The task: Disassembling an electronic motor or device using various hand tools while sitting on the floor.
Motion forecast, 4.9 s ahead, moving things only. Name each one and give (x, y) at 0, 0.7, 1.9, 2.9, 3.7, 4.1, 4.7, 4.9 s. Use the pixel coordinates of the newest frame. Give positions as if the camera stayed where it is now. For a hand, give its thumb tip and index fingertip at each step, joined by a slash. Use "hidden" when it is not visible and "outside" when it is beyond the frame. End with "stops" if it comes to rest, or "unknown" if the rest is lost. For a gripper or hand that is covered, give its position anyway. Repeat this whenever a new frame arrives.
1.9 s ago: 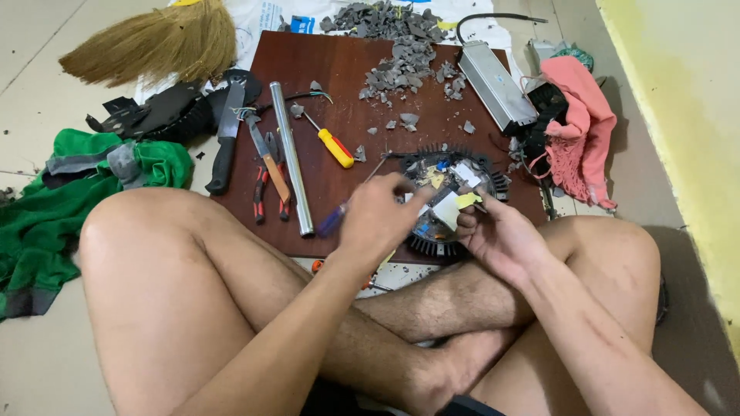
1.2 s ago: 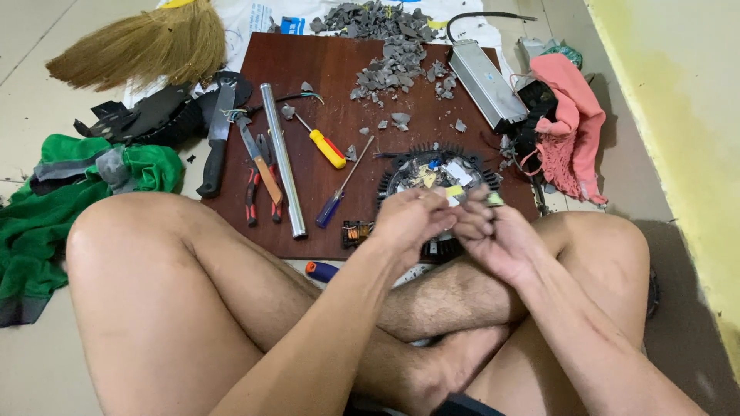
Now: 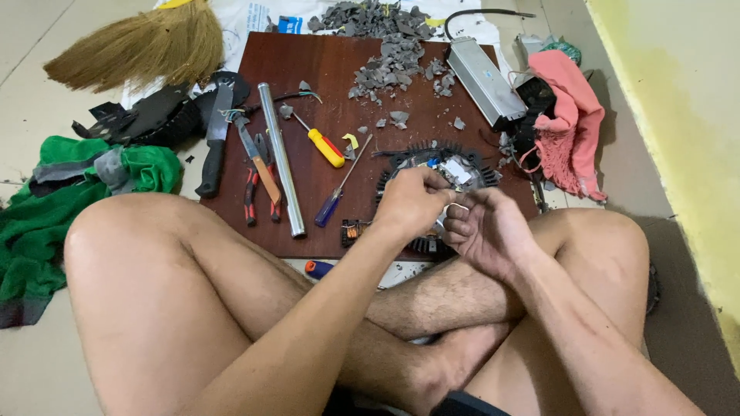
wooden-handled knife: (254, 158) (254, 158) (300, 164) (410, 199) (420, 204) (416, 205) (401, 203) (383, 211)
small dark ferrite core piece: (460, 199) hidden (435, 197) (425, 204) (433, 202) (425, 205) (416, 207) (411, 213)
left hand: (449, 193)/(445, 186) (366, 234)/(351, 217) (304, 186)/(308, 185) (412, 204)/(411, 198) (413, 207)/(410, 199) (412, 206)/(406, 200) (399, 206)/(405, 208) (413, 212)/(406, 221)
right hand: (466, 188)/(456, 196) (390, 238)/(398, 244) (443, 199)/(439, 205) (433, 203)/(430, 202) (435, 201)/(434, 203) (427, 205)/(426, 197) (421, 205)/(419, 202) (411, 215)/(407, 209)

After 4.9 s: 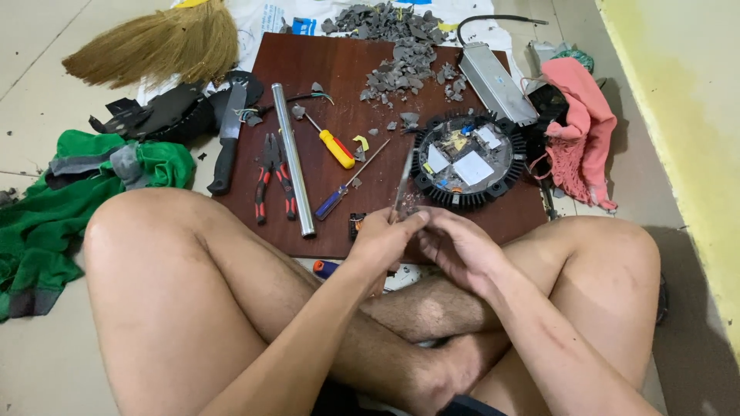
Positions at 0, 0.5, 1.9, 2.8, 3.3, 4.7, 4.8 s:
wooden-handled knife: (394, 214) hidden (207, 105) (273, 147) (317, 176) (312, 172) (320, 174)
small copper-coil transformer: (357, 224) (357, 224) (357, 224) (357, 224) hidden (406, 214) (407, 215)
long yellow tape strip: (387, 246) (387, 246) (387, 246) (387, 246) (387, 246) (401, 252) (393, 255)
small dark ferrite core piece: (421, 216) (418, 222) (410, 216) (403, 214) (343, 202) hidden hidden
round black bowl of scrap parts: hidden hidden (231, 97) (239, 118) (231, 130) stops
left hand: (423, 215)/(416, 225) (352, 174)/(350, 183) (232, 126)/(213, 118) (237, 124)/(224, 122) (342, 195)/(342, 204) (320, 167)/(326, 182) (328, 173)/(331, 183)
right hand: (421, 218)/(417, 212) (419, 226)/(415, 217) (414, 222)/(414, 216) (402, 218)/(402, 215) (344, 207)/(347, 192) (407, 203)/(419, 212) (406, 201)/(410, 211)

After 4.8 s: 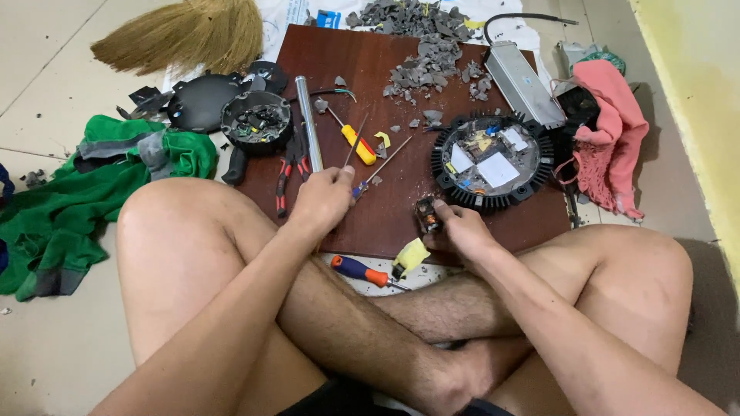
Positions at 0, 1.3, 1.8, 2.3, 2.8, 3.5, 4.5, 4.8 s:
wooden-handled knife: (343, 169) (422, 206) (415, 207) (392, 195) (421, 206) (401, 216) (353, 102) (350, 181)
long yellow tape strip: (412, 254) (404, 264) (399, 259) (398, 248) (406, 244) (413, 222) (405, 81) (388, 84)
left hand: (353, 169)/(354, 179) (416, 215)/(409, 200) (410, 217)/(412, 201) (394, 200)/(383, 197) (414, 225)/(417, 210) (424, 233)/(414, 220) (379, 94)/(381, 101) (371, 168)/(378, 181)
right hand: (429, 200)/(431, 210) (433, 204)/(432, 204) (432, 198)/(437, 200) (442, 207)/(433, 217) (442, 212)/(427, 216) (441, 196)/(434, 208) (451, 198)/(455, 216) (447, 201)/(454, 217)

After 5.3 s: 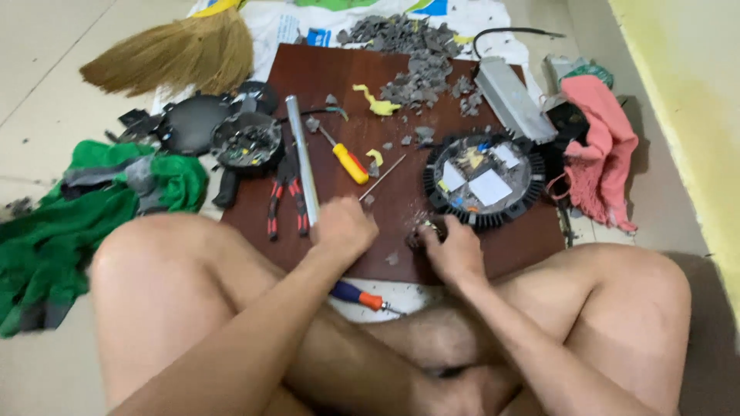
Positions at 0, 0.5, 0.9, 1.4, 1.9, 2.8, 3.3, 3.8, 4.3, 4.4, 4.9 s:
wooden-handled knife: (351, 213) (359, 221) stops
long yellow tape strip: (378, 104) (371, 92) (409, 165) (400, 277) (387, 246) (402, 245) (388, 237) (421, 113) stops
left hand: (366, 217)/(355, 217) (380, 115)/(374, 98) (395, 168)/(397, 162) (434, 241)/(424, 246) (410, 246)/(399, 251) (414, 242)/(404, 242) (394, 214)/(390, 213) (408, 245)/(415, 232) (253, 121)/(253, 127) (282, 137)/(277, 140) (351, 239)/(342, 237)
right hand: (421, 226)/(433, 223) (434, 215)/(431, 214) (428, 202)/(458, 168) (418, 239)/(407, 249) (398, 249)/(397, 259) (419, 235)/(414, 249) (434, 229)/(427, 236) (415, 236)/(405, 247) (438, 241)/(420, 209) (431, 238)/(423, 217) (423, 241)/(429, 222)

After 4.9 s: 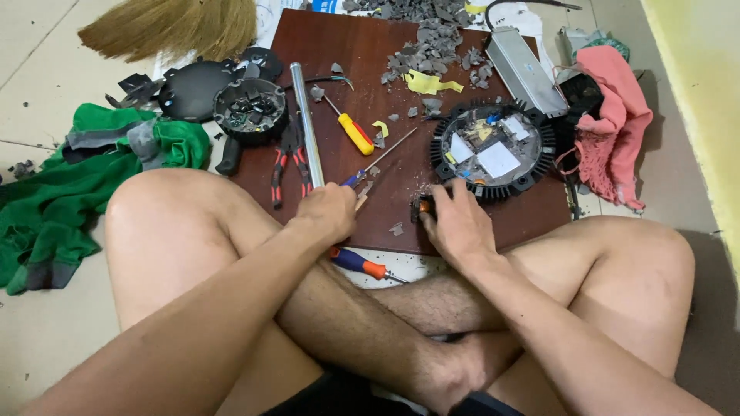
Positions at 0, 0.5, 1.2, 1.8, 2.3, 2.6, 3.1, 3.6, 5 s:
wooden-handled knife: (363, 196) (332, 169) (338, 174) (326, 177) stops
orange and blue screwdriver: (361, 263) (361, 263) (361, 263) (368, 266) (410, 235) (450, 169) (452, 156) (447, 153) (434, 158)
silver metal tube: (310, 141) (310, 141) (310, 141) (310, 141) (310, 141) (310, 141) (309, 137) (313, 149) (438, 122)
left hand: (352, 214)/(342, 212) (334, 174)/(313, 177) (333, 185)/(327, 188) (345, 254)/(348, 248) (417, 236)/(393, 231) (385, 163)/(377, 178) (330, 184)/(308, 165) (331, 188)/(304, 176) (401, 209)/(375, 222)
right hand: (425, 216)/(432, 197) (417, 221)/(416, 203) (413, 223)/(417, 198) (467, 214)/(476, 215) (410, 251)/(413, 234) (423, 183)/(434, 197) (429, 166)/(440, 169) (423, 162)/(446, 164) (419, 179)/(429, 182)

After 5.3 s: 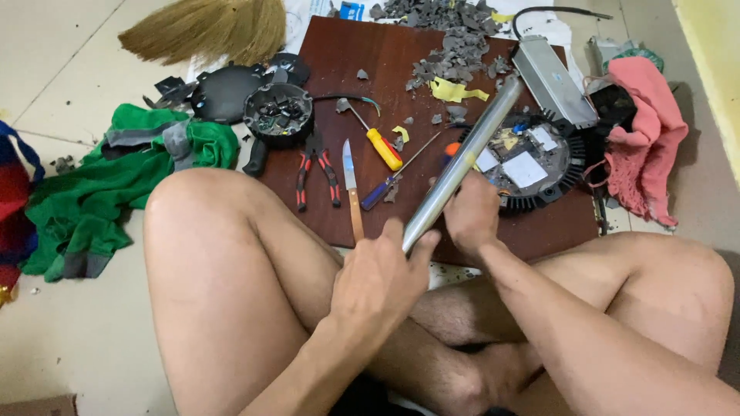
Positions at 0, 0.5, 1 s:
orange and blue screwdriver: (452, 156) (463, 164) (475, 176)
silver metal tube: (461, 164) (476, 122) (436, 124)
left hand: (434, 237)/(399, 246) (436, 215)/(405, 229) (408, 190)/(385, 199)
right hand: (430, 180)/(446, 190) (442, 181)/(454, 186) (452, 181)/(464, 193)

